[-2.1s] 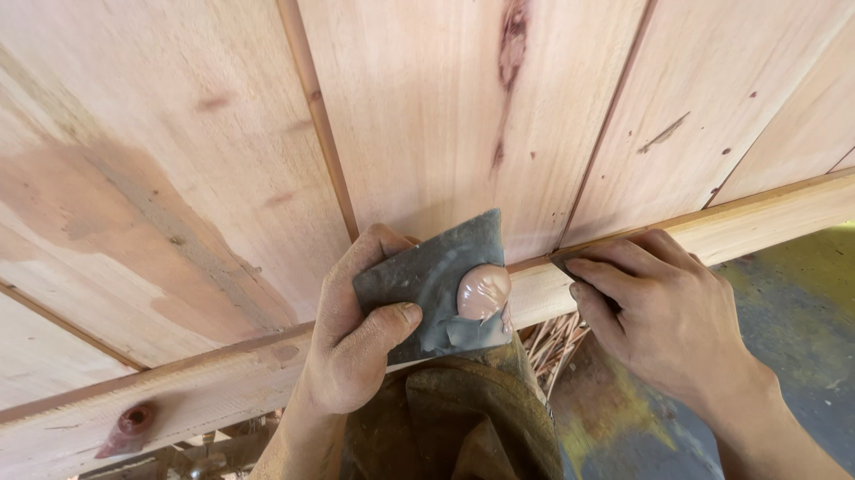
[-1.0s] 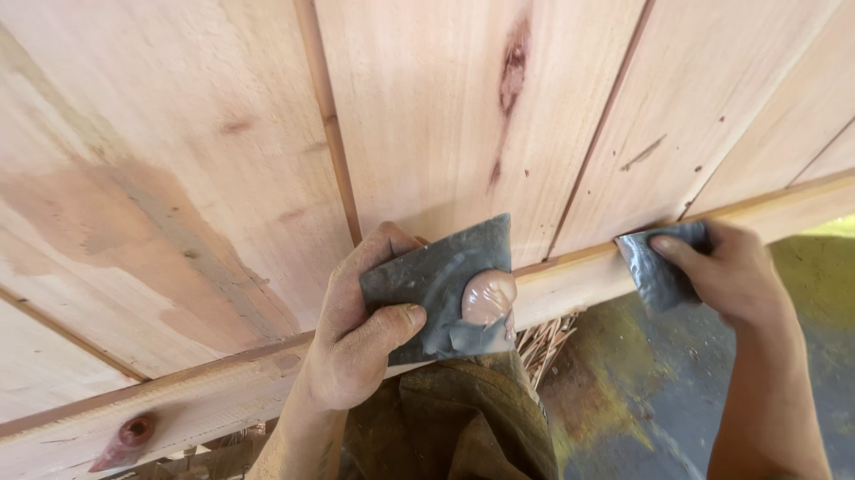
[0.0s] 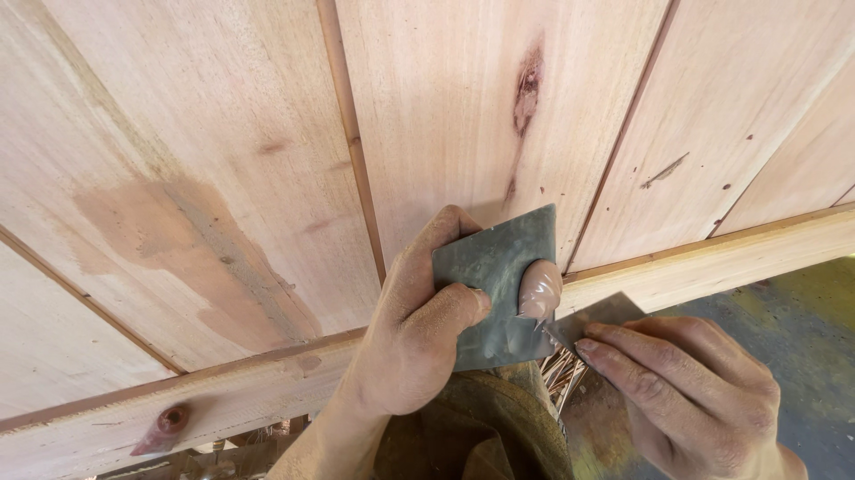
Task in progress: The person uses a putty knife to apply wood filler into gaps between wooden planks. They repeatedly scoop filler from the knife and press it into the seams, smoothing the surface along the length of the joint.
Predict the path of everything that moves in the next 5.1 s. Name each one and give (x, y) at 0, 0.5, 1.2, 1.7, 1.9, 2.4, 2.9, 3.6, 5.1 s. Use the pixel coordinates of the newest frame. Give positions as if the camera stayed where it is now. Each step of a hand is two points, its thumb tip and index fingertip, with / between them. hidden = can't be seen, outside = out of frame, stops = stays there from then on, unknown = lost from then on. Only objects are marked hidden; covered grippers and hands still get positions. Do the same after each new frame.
metal scraper with filler blob: (497, 289) (433, 263) (405, 265) (412, 267) (409, 259) (367, 279) (318, 327) (529, 374) (590, 385)
dark metal putty scraper: (601, 333) (587, 292) (597, 274) (598, 281) (591, 275) (548, 302) (565, 351) (584, 409) (684, 445)
left hand: (468, 300)/(496, 264) (402, 290)/(411, 246) (374, 292)/(386, 246) (373, 300)/(392, 243) (370, 292)/(392, 236) (328, 317)/(349, 263) (264, 364)/(295, 300) (501, 388)/(515, 359) (567, 398)/(577, 353)
right hand: (610, 351)/(588, 339) (595, 312)/(566, 289) (607, 284)/(572, 275) (634, 302)/(584, 280) (585, 279)/(567, 274) (575, 325)/(534, 303) (504, 394)/(461, 378) (618, 414)/(594, 369) (680, 472)/(682, 443)

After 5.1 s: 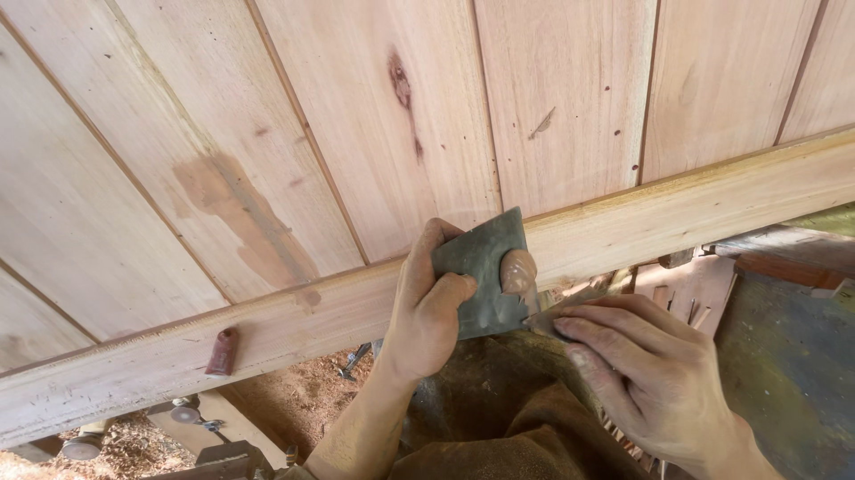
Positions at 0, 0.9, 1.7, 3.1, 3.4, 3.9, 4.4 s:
metal scraper with filler blob: (484, 275) (438, 194) (426, 203) (477, 210) (491, 216) (507, 218) (481, 228)
dark metal putty scraper: (568, 320) (578, 232) (549, 235) (638, 193) (664, 211) (680, 203) (611, 210)
left hand: (463, 282)/(473, 253) (416, 222)/(417, 189) (405, 231)/(406, 198) (453, 231)/(456, 201) (468, 236)/(470, 207) (483, 239)/(486, 208) (453, 246)/(459, 214)
right hand: (568, 343)/(564, 317) (574, 256)/(570, 236) (543, 245)/(550, 247) (615, 194)/(619, 192) (662, 220)/(665, 221) (680, 207)/(684, 215) (589, 220)/(591, 212)

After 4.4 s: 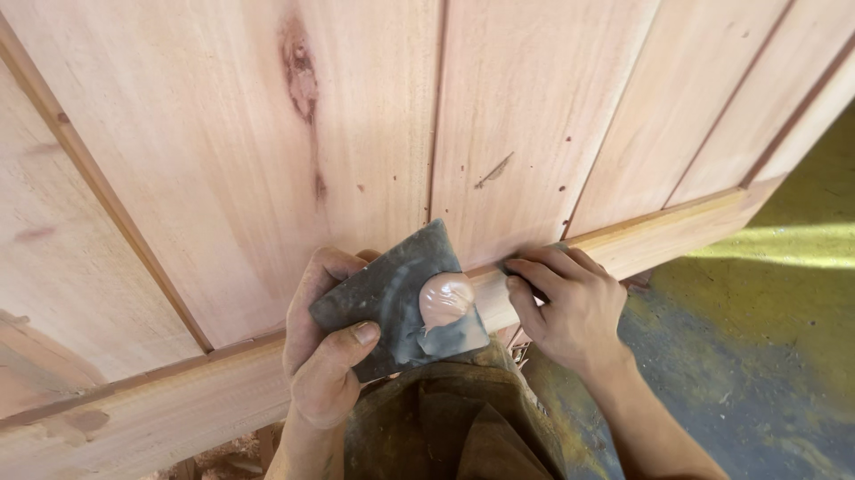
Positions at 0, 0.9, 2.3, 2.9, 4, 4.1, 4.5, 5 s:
metal scraper with filler blob: (403, 304) (535, 230) (290, 301) (285, 307) (299, 295) (298, 296) (262, 313) (268, 298)
dark metal putty scraper: (537, 269) (610, 234) outside (336, 18) (355, 30) (346, 99) (402, 130) (358, 217)
left hand: (364, 334)/(370, 276) (514, 247)/(512, 204) (287, 351)/(257, 307) (276, 355)/(252, 309) (287, 347)/(259, 299) (285, 346)/(258, 299) (251, 366)/(225, 317) (250, 351)/(223, 300)
right hand: (513, 277)/(514, 267) (599, 238)/(591, 225) (374, 74)/(349, 39) (330, 57)/(344, 11) (360, 56)/(353, 14) (343, 128)/(336, 91) (401, 191)/(366, 162) (360, 240)/(350, 204)

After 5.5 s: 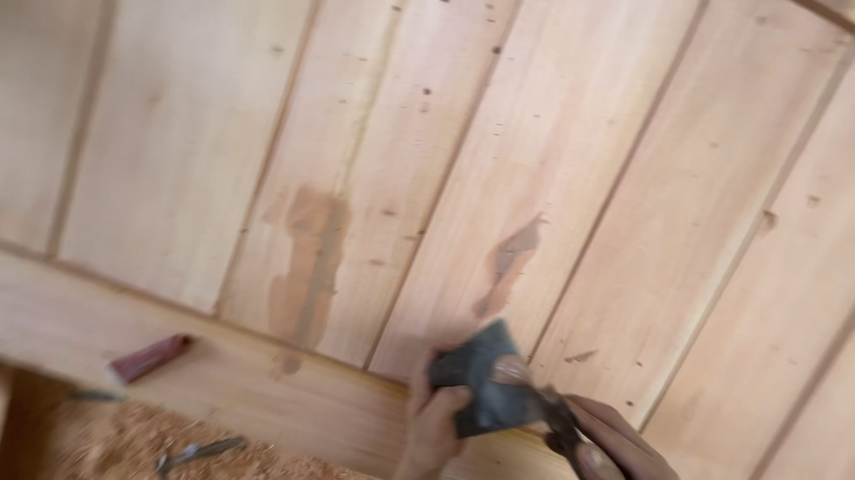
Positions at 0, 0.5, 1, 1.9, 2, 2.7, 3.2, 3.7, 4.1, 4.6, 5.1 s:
metal scraper with filler blob: (485, 380) (599, 434) (707, 463) (642, 410) (636, 405) (594, 381) (617, 381) (623, 398) (612, 408) (617, 428) (616, 426)
dark metal putty scraper: (561, 424) (632, 475) outside outside outside outside outside outside outside outside outside
left hand: (463, 393)/(457, 349) (570, 436)/(571, 401) (683, 471)/(684, 431) (627, 429)/(614, 393) (617, 422)/(609, 388) (570, 393)/(572, 368) (598, 389)/(591, 364) (603, 407)/(595, 381) (596, 421)/(585, 392) (594, 444)/(589, 410) (590, 440)/(596, 407)
right hand: (590, 436)/(563, 406) outside/(632, 460) outside outside outside outside outside outside outside/(708, 479) outside outside

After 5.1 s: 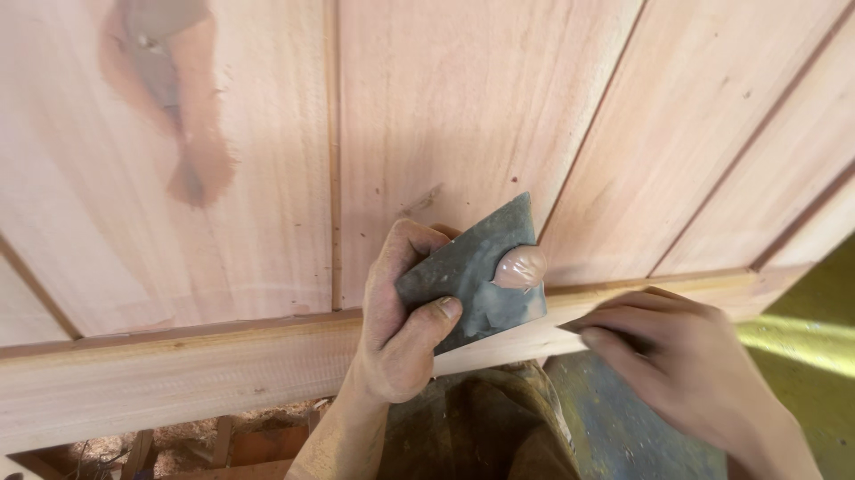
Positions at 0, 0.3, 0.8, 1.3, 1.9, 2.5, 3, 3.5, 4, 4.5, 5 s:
metal scraper with filler blob: (478, 277) (514, 280) (569, 286) (541, 250) (538, 260) (527, 262) (537, 273) (518, 284) (586, 302) (645, 287) (709, 290)
dark metal putty scraper: (608, 332) (640, 284) (626, 335) (618, 308) (638, 289) (653, 300) (614, 299) (643, 313) (676, 355) (685, 375) (691, 372)
left hand: (443, 308)/(450, 259) (479, 309)/(491, 259) (541, 305)/(542, 263) (511, 279)/(507, 242) (510, 294)/(503, 253) (501, 295)/(490, 248) (503, 299)/(500, 255) (485, 312)/(489, 271) (557, 314)/(562, 281) (623, 299)/(623, 262) (691, 298)/(697, 268)
right hand: (578, 328)/(580, 319) (601, 327)/(620, 301) (625, 367)/(619, 348) (609, 312)/(606, 305) (636, 301)/(638, 299) (650, 300)/(646, 300) (601, 302)/(604, 295) (623, 309)/(609, 304) (737, 341)/(683, 334) (679, 383)/(664, 359) (697, 409)/(679, 396)

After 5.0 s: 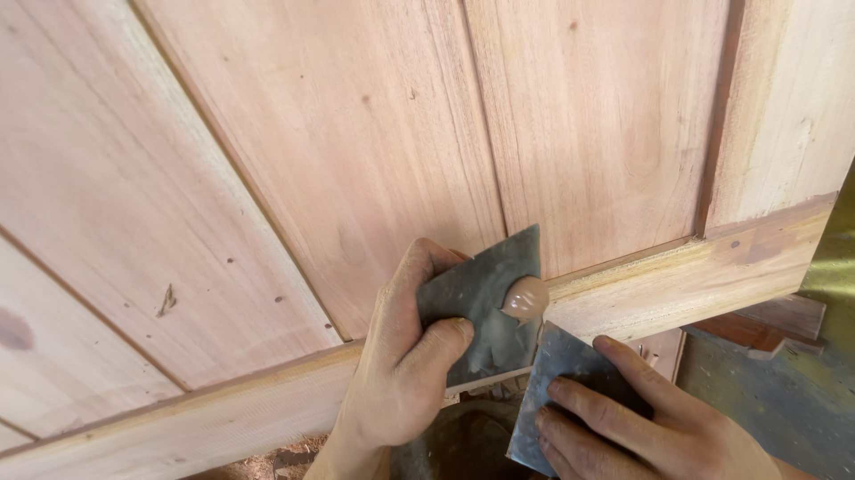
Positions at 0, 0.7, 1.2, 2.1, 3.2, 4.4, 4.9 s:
metal scraper with filler blob: (486, 307) (463, 279) (441, 213) (418, 245) (410, 247) (429, 209) (430, 211)
dark metal putty scraper: (574, 400) (547, 388) (561, 358) (660, 280) (770, 261) (742, 286) (665, 290)
left hand: (452, 324)/(469, 283) (428, 298)/(449, 261) (402, 238)/(422, 198) (368, 259)/(405, 230) (384, 237)/(393, 251) (376, 227)/(419, 212) (375, 228)/(416, 200)
right hand: (584, 450)/(552, 435) (546, 445)/(525, 425) (534, 416)/(544, 367) (632, 302)/(657, 270) (777, 259)/(774, 250) (731, 280)/(723, 270) (670, 291)/(656, 279)

